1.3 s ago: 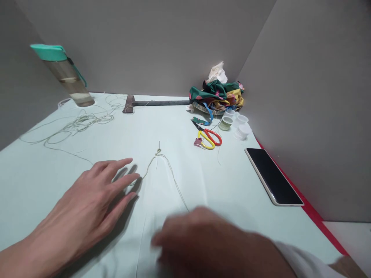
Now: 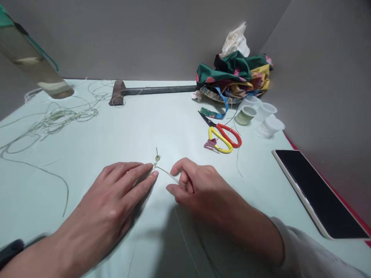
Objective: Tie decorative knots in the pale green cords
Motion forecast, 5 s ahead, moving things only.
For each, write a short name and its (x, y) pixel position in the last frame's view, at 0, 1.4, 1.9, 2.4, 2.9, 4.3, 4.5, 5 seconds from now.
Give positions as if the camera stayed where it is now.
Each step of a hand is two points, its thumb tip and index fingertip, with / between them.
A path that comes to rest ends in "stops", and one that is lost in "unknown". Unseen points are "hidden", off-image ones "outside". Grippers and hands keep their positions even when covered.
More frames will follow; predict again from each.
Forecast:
right hand: (175, 186)/(176, 183) (172, 170)/(169, 178) (174, 179)/(167, 186) (166, 182)/(167, 188) (165, 183)/(168, 187) (177, 178)/(177, 184) (177, 179)/(178, 185) (176, 181)/(177, 188)

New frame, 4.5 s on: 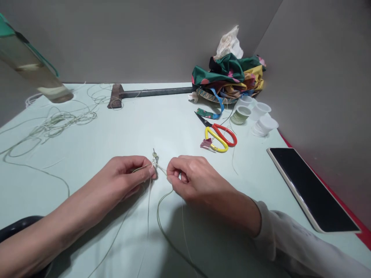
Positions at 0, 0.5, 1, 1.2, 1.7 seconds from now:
left hand: (162, 168)/(152, 182) (163, 167)/(149, 178) (165, 163)/(148, 181) (164, 164)/(148, 181) (167, 167)/(144, 183)
right hand: (175, 178)/(175, 184) (173, 180)/(174, 186) (177, 170)/(172, 168) (177, 168)/(177, 175) (171, 167)/(168, 173)

